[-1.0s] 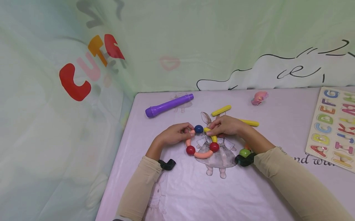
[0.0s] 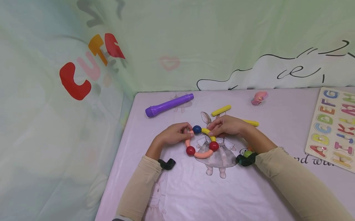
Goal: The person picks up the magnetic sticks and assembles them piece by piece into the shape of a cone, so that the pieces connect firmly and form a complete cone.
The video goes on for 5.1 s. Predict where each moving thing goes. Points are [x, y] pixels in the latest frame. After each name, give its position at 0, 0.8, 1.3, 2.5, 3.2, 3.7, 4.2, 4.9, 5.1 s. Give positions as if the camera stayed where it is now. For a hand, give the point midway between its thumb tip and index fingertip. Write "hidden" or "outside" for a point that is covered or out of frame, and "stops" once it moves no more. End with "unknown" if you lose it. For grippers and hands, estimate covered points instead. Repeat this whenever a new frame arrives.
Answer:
straight yellow magnetic stick: [250, 123] [250, 123] [250, 123] [245, 122] [244, 123] [240, 122] [232, 123] [218, 132] [214, 134]
right hand: [216, 132] [217, 133] [218, 133] [244, 118] [246, 121] [241, 119] [233, 118] [220, 128] [219, 131]

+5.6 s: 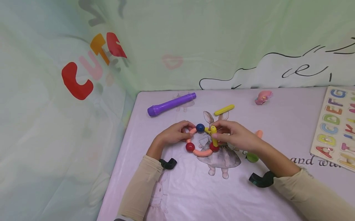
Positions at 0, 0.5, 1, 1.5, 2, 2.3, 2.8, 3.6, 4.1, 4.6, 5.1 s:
straight peach magnetic stick: [258, 136] [258, 136] [258, 136] [258, 136] [258, 136] [258, 136] [258, 136] [258, 136] [257, 145] [257, 142] [259, 132]
green magnetic ball: [253, 157] [253, 157] [253, 157] [253, 157] [253, 157] [253, 157] [253, 157] [253, 157] [253, 157] [248, 147] [247, 140]
right hand: [219, 135] [218, 136] [219, 144] [219, 145] [220, 144] [220, 144] [226, 140] [245, 135] [257, 150] [256, 147] [256, 136]

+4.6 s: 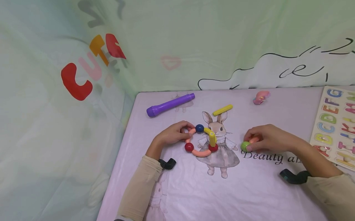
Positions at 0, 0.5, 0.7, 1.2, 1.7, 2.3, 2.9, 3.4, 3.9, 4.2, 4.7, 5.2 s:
straight peach magnetic stick: [254, 141] [257, 131] [257, 130] [256, 128] [256, 128] [253, 125] [247, 121] [242, 118] [235, 115] [232, 114] [227, 113] [222, 116]
green magnetic ball: [246, 147] [246, 140] [245, 139] [245, 137] [245, 137] [242, 138] stops
right hand: [254, 147] [254, 136] [254, 136] [254, 133] [254, 132] [252, 127] [247, 119] [244, 116] [237, 116] [235, 111] [231, 111] [227, 110]

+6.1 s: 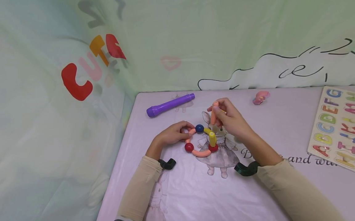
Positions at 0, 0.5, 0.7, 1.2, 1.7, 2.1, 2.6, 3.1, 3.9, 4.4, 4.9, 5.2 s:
straight peach magnetic stick: [214, 114] [204, 118] [203, 118] [201, 119] stops
right hand: [220, 107] [211, 115] [210, 116] [208, 117] [208, 118] [208, 118] [211, 117] [216, 116] [233, 115] [234, 110] stops

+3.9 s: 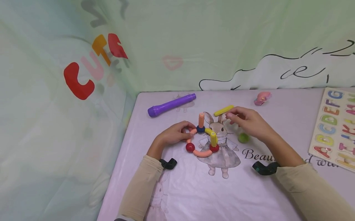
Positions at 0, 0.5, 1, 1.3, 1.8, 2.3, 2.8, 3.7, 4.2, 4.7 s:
straight yellow magnetic stick: [224, 110] [223, 111] [223, 111] [223, 112] [223, 114] [223, 116] [226, 113] [201, 124] [193, 134] [190, 137]
right hand: [235, 116] [235, 110] [234, 110] [235, 113] [235, 115] [238, 112] [237, 108] [209, 119] [200, 129] [197, 134]

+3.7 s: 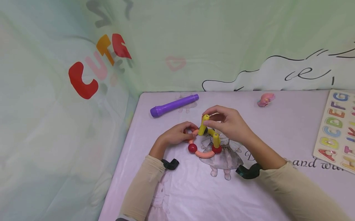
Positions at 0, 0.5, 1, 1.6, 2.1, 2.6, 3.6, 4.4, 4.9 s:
straight yellow magnetic stick: [204, 125] [195, 135] [192, 138] stops
right hand: [212, 120] [202, 130] [199, 134] [199, 136] [204, 136] [211, 137] [229, 140] [249, 143] [264, 147]

